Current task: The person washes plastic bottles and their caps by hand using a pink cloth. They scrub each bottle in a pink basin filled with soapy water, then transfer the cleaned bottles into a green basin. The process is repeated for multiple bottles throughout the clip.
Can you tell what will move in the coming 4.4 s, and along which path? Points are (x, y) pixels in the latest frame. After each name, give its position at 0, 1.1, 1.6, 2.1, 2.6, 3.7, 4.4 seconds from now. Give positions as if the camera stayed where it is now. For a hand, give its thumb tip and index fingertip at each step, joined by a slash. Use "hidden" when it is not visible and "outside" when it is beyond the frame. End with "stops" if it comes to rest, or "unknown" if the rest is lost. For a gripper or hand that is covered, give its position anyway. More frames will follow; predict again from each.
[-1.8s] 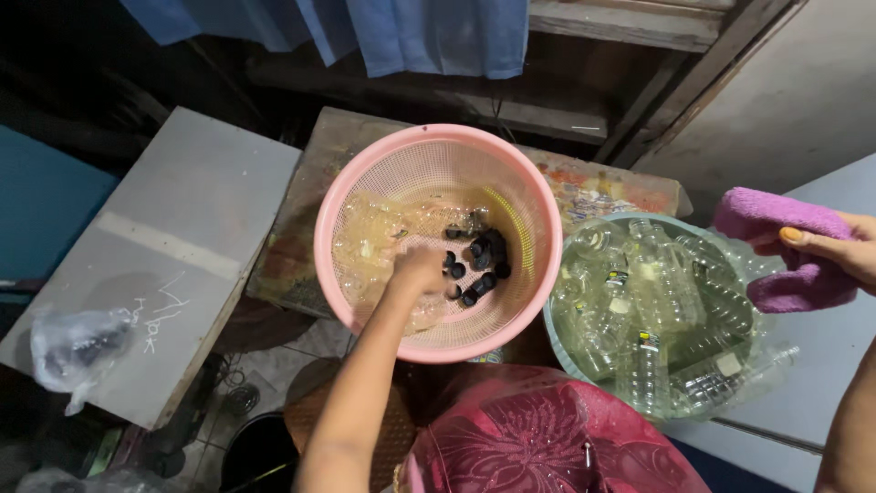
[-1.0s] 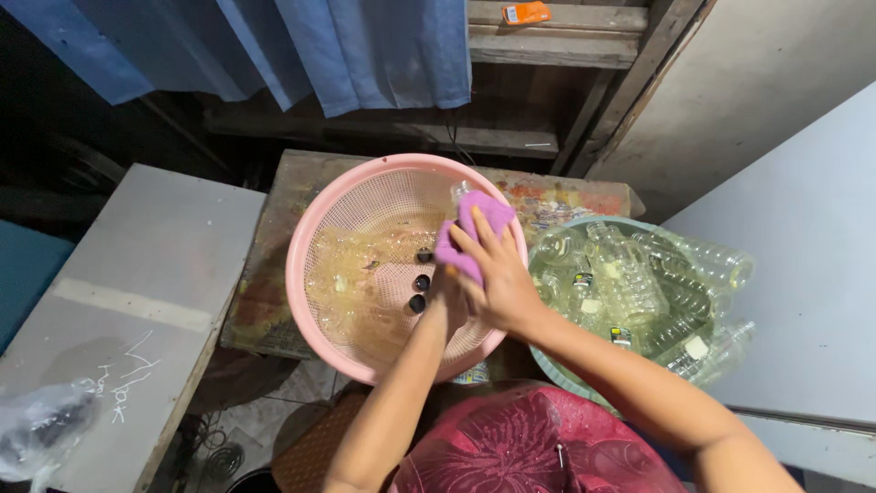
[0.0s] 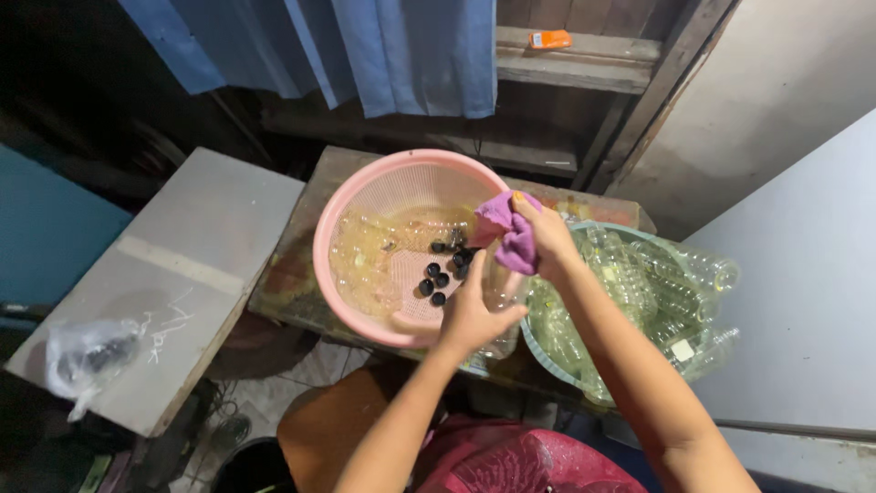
pink-purple cloth: (508, 230) (497, 266) (476, 266) (442, 256) (407, 272) (430, 279) (459, 270)
clear plastic bottle with label: (501, 299) (473, 239) (450, 251) (441, 270) (364, 272) (384, 275) (414, 264)
handful of black bottle caps: (463, 257) hidden hidden hidden hidden (467, 309) (719, 383)
left hand: (519, 308)/(492, 257) (465, 223)/(475, 228) (458, 240)/(447, 228) (404, 245)/(438, 250) (329, 253)/(371, 238) (357, 257)/(399, 248) (386, 244)/(426, 235)
right hand: (513, 196)/(498, 200) (503, 252)/(502, 245) (484, 246)/(476, 262) (474, 223)/(449, 240) (460, 323)/(468, 282) (453, 327)/(448, 314) (702, 362)/(699, 356)

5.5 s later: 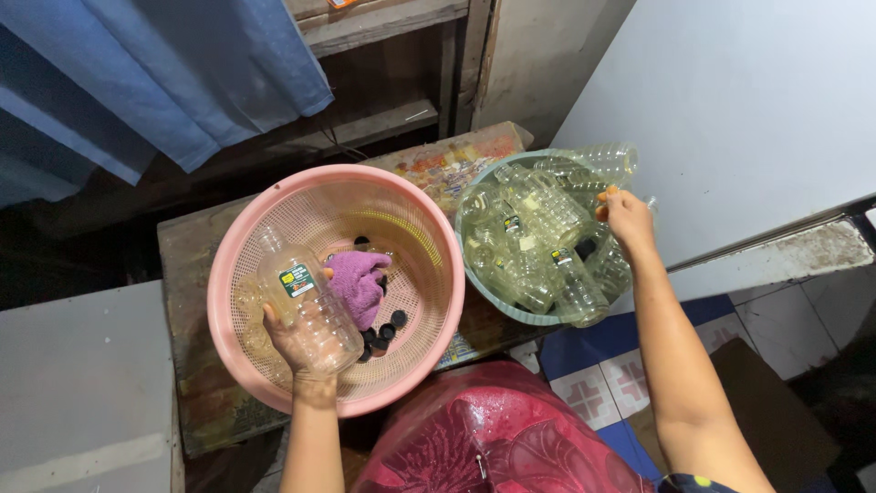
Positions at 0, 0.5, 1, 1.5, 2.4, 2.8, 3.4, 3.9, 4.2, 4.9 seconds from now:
pink-purple cloth: (357, 282) (317, 300) (310, 325) (325, 315) (369, 278) (349, 284) (308, 305) (325, 313) (325, 316) (353, 247)
clear plastic bottle with label: (308, 304) (270, 333) (266, 361) (281, 345) (320, 298) (298, 309) (259, 341) (284, 343) (280, 346) (297, 261)
handful of black bottle caps: (375, 341) (375, 341) (385, 335) (439, 354) (609, 231) (591, 250) hidden hidden hidden hidden
handful of black bottle caps: hidden hidden hidden hidden (383, 332) (383, 332) (388, 342) (416, 344) (434, 344) (611, 233)
left hand: (263, 305)/(300, 265) (218, 348)/(240, 297) (215, 380)/(262, 323) (231, 359)/(266, 310) (274, 303)/(312, 261) (253, 316)/(293, 271) (212, 357)/(249, 307) (238, 357)/(276, 311) (236, 357)/(262, 311) (246, 264)/(302, 226)
right hand: (608, 184)/(596, 194) (445, 242)/(440, 233) (391, 357)/(367, 316) (425, 377)/(412, 368) (591, 234)/(593, 216) (600, 218)/(593, 201) (408, 351)/(405, 338) (420, 371)/(402, 354) (443, 353)/(425, 344) (606, 229)/(611, 207)

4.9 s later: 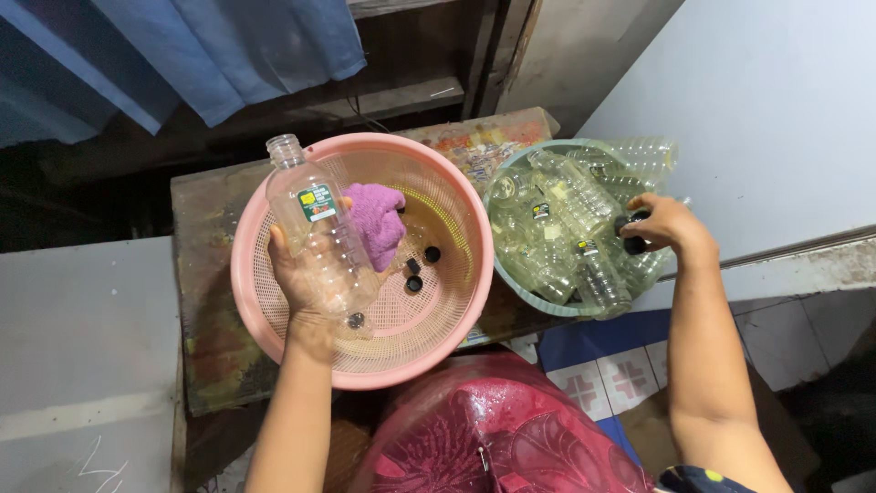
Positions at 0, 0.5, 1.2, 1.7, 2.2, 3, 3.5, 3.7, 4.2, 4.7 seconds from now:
pink-purple cloth: (375, 220) (348, 211) (313, 240) (334, 257) (348, 251) (350, 242) (319, 263) (319, 271) (322, 271) (318, 278)
clear plastic bottle with label: (318, 230) (330, 210) (297, 234) (323, 253) (329, 243) (330, 228) (299, 256) (303, 264) (301, 269) (300, 284)
handful of black bottle caps: (419, 268) (419, 268) (419, 268) (440, 268) (454, 259) (644, 220) hidden hidden hidden hidden
black bottle cap: (356, 320) (356, 320) (356, 320) (356, 320) (356, 320) (356, 320) (356, 320) (368, 324) (358, 277) (404, 239)
left hand: (268, 227)/(324, 195) (297, 212)/(316, 185) (265, 235)/(282, 205) (295, 249)/(319, 236) (302, 243)/(329, 228) (297, 236)/(329, 219) (267, 262)/(272, 232) (270, 267)/(281, 240) (270, 267)/(273, 236) (263, 281)/(291, 255)
right hand: (623, 228)/(630, 206) (425, 184)/(443, 97) (405, 227)/(410, 212) (430, 301)/(428, 262) (460, 268)/(452, 261) (641, 220)/(653, 205) (400, 362)/(395, 360) (399, 339)/(365, 321) (379, 288)/(364, 284) (403, 248)/(395, 241)

